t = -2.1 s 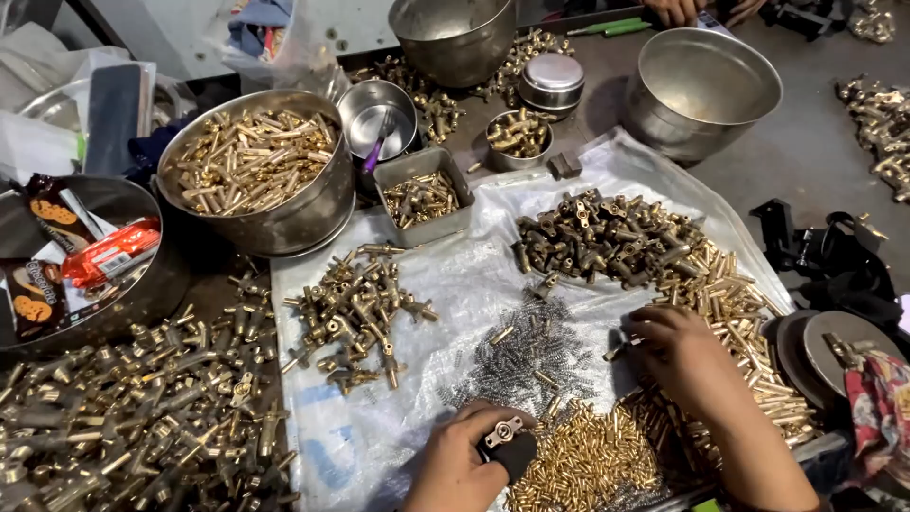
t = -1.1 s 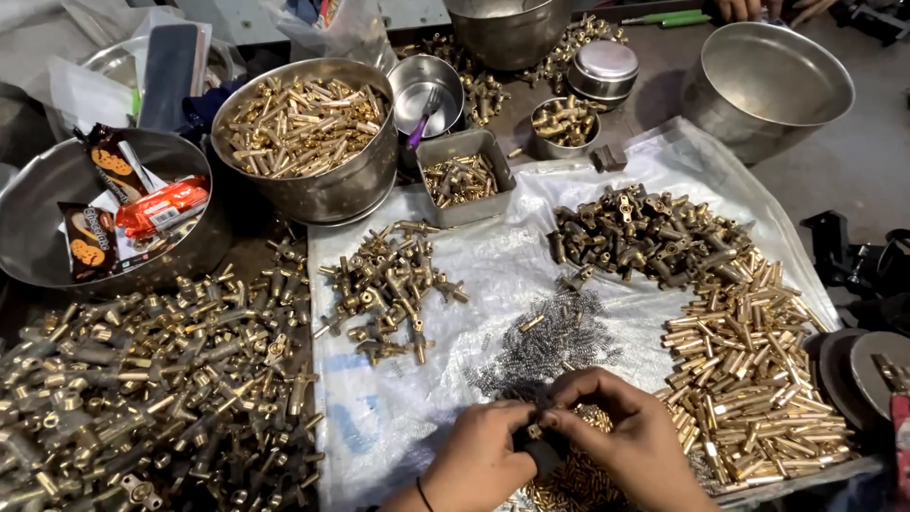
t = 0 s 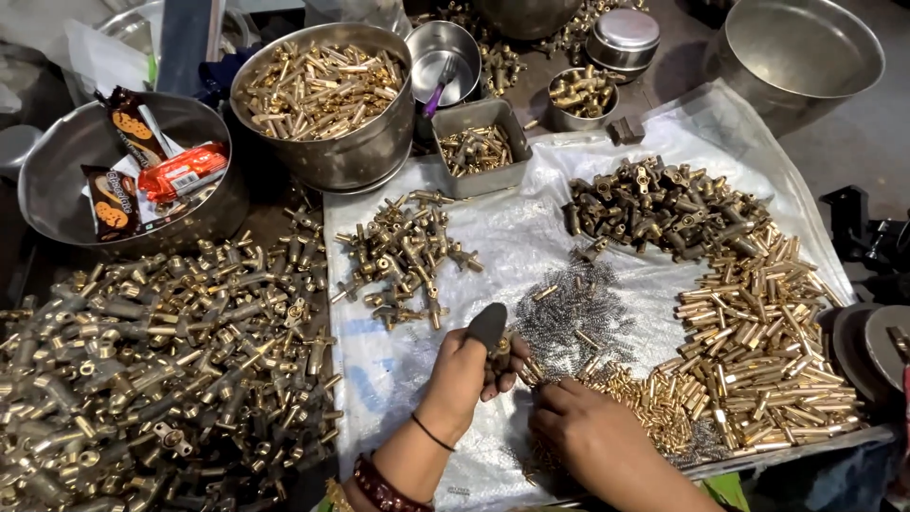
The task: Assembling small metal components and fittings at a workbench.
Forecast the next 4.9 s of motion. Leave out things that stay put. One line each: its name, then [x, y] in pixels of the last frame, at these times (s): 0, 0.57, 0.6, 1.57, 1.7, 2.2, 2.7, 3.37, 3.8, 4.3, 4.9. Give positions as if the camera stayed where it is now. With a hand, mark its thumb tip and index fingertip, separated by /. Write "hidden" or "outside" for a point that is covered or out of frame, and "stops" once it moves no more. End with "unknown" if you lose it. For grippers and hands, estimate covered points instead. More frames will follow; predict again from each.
brass valve body with flange: [498, 358] [499, 356] [500, 358] [527, 391] [528, 393] [529, 391] [523, 389] [522, 389] [525, 390] [526, 396] [526, 403]
left hand: [494, 314]/[520, 352] [494, 312]/[517, 358] [496, 314]/[519, 361] [522, 360]/[541, 369] [521, 363]/[543, 371] [523, 346]/[545, 377] [518, 346]/[541, 374] [515, 351]/[539, 372] [519, 355]/[534, 371] [522, 351]/[542, 377] [524, 373]/[543, 379]
right hand: [552, 439]/[541, 426] [553, 455]/[545, 433] [552, 454]/[546, 433] [556, 384]/[558, 371] [558, 383]/[561, 370] [561, 387]/[557, 377] [553, 381]/[554, 369] [549, 383]/[549, 371] [552, 388]/[556, 372] [560, 390]/[560, 377] [561, 397]/[561, 381]

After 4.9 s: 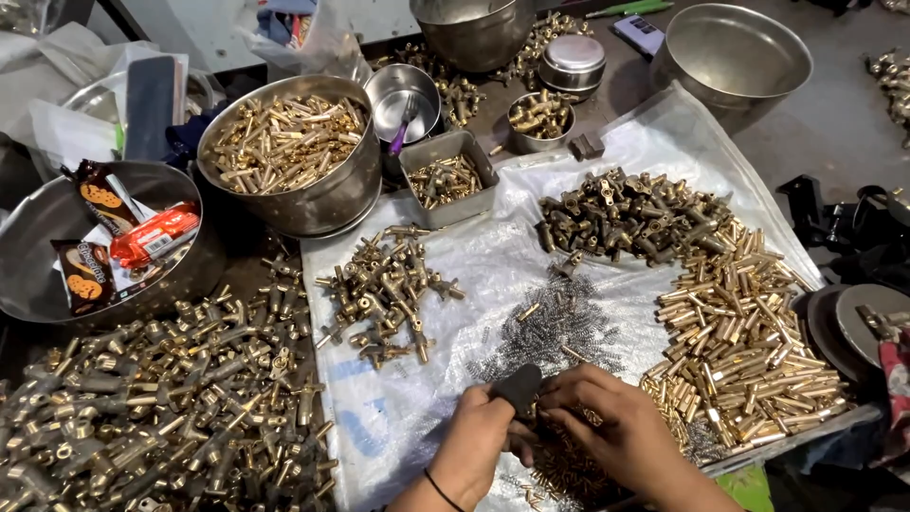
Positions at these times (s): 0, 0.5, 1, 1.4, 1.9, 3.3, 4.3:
brass valve body with flange: [523, 425] [480, 365] [475, 387] [508, 383] [546, 379] [575, 397] [567, 366]
short brass spindle: hidden hidden hidden hidden [643, 291] [594, 383] [642, 329]
left hand: [518, 395]/[537, 399] [445, 336]/[498, 355] [459, 349]/[489, 368] [493, 364]/[484, 413] [580, 386]/[587, 378] [584, 416]/[600, 400] [589, 380]/[594, 366]
right hand: [555, 416]/[552, 399] [540, 416]/[542, 405] [563, 483]/[552, 466] [740, 257]/[725, 228] [642, 307]/[636, 283] [624, 379]/[629, 369] [659, 319]/[660, 296]

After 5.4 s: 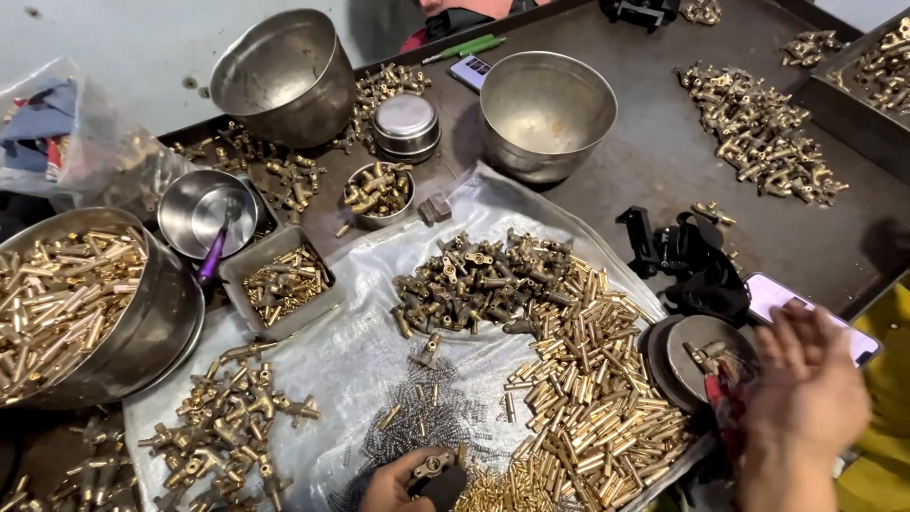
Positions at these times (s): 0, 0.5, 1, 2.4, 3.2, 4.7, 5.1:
brass valve body with flange: [434, 466] [433, 465] [442, 466] hidden outside outside [402, 509]
left hand: [451, 480]/[451, 460] [456, 479]/[454, 463] [442, 490]/[457, 463] outside [392, 482]/outside [408, 473]/[428, 502] [404, 493]/[431, 461]
right hand: [852, 337]/[812, 312] [906, 354]/[834, 339] [618, 376]/[601, 365] outside [479, 443]/[481, 421] [488, 404]/[484, 381] [493, 397]/[492, 368]

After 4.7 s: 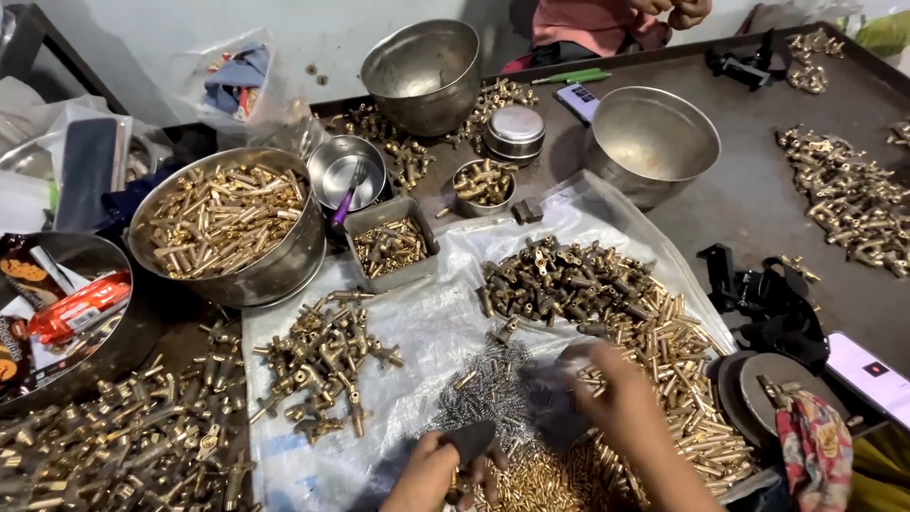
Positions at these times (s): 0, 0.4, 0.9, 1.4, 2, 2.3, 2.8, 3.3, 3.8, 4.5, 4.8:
brass valve body with flange: [464, 484] [471, 458] [479, 429] [478, 441] [483, 463] [478, 470] [472, 470] [413, 391] [380, 361] [480, 443] [484, 445]
left hand: [481, 428]/[494, 458] [468, 449]/[495, 428] [490, 447]/[498, 415] [498, 453]/[506, 438] [486, 481]/[509, 451] [491, 489]/[509, 466] [482, 484]/[492, 449] [428, 407]/[426, 379] [390, 381]/[388, 343] [492, 468]/[504, 442] [483, 473]/[506, 450]
right hand: [565, 384]/[564, 364] [567, 381]/[572, 354] [589, 395]/[584, 375] [574, 405]/[581, 393] [509, 458]/[510, 441] [505, 468]/[512, 458] [516, 468]/[518, 456] [597, 363]/[601, 346] [594, 368]/[601, 354] [534, 447]/[528, 433] [553, 422]/[544, 408]

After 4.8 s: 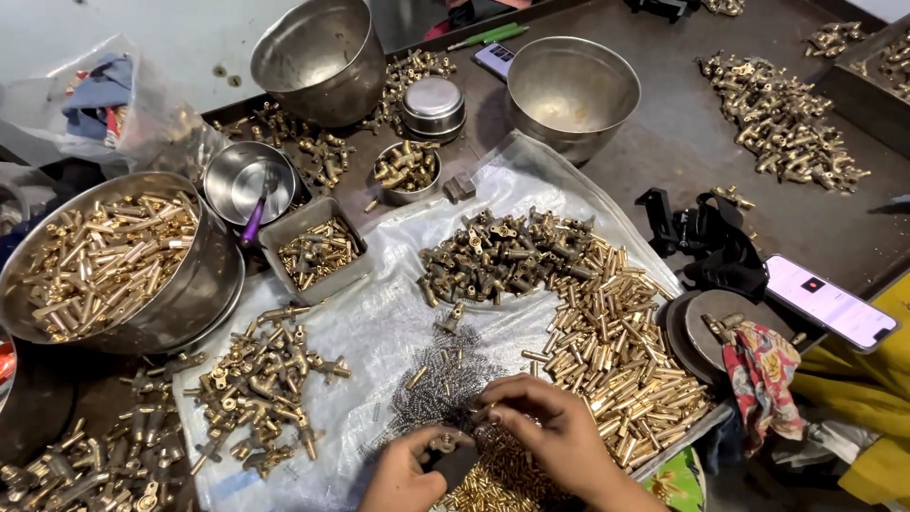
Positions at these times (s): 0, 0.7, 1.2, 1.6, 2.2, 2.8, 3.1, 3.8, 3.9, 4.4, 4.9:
brass valve body with flange: [442, 445] [460, 480] [418, 466] [420, 460] [423, 458] [419, 456] [423, 455] [437, 468] [437, 470] stops
short brass spindle: [481, 417] [466, 436] [455, 450] [538, 359] hidden hidden hidden hidden hidden hidden hidden
left hand: [444, 474]/[465, 445] [453, 472]/[461, 471] [416, 423]/[436, 462] [413, 416]/[438, 460] [415, 414]/[441, 454] [415, 411]/[439, 456] [401, 409]/[432, 444] [423, 419]/[445, 447] [427, 420]/[444, 446] stops
right hand: [497, 415]/[487, 402] [468, 457]/[464, 442] [469, 454]/[466, 439] [567, 357]/[562, 344] [531, 380]/[524, 359] [508, 392]/[500, 372] [448, 469]/[444, 451] [446, 465]/[450, 448] [448, 466]/[452, 449] stops

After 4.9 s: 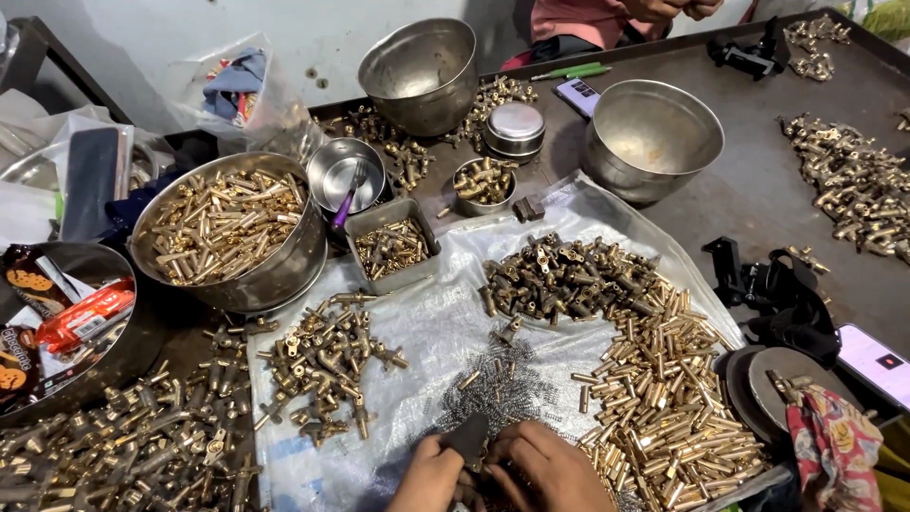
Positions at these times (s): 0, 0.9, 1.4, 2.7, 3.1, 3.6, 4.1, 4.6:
brass valve body with flange: [476, 481] [472, 465] [474, 465] [476, 465] [482, 465] [474, 462] hidden hidden
left hand: [471, 430]/[481, 452] [462, 421]/[485, 452] [467, 421]/[486, 442] [472, 424]/[487, 442] [469, 439]/[476, 444] [470, 416]/[485, 447] [491, 443]/[493, 449] [489, 449]/[494, 456]
right hand: [495, 471]/[503, 457] [496, 469]/[498, 455] [496, 463]/[496, 449] [489, 471]/[499, 445] [494, 469]/[500, 449] [704, 354]/[749, 315] unknown

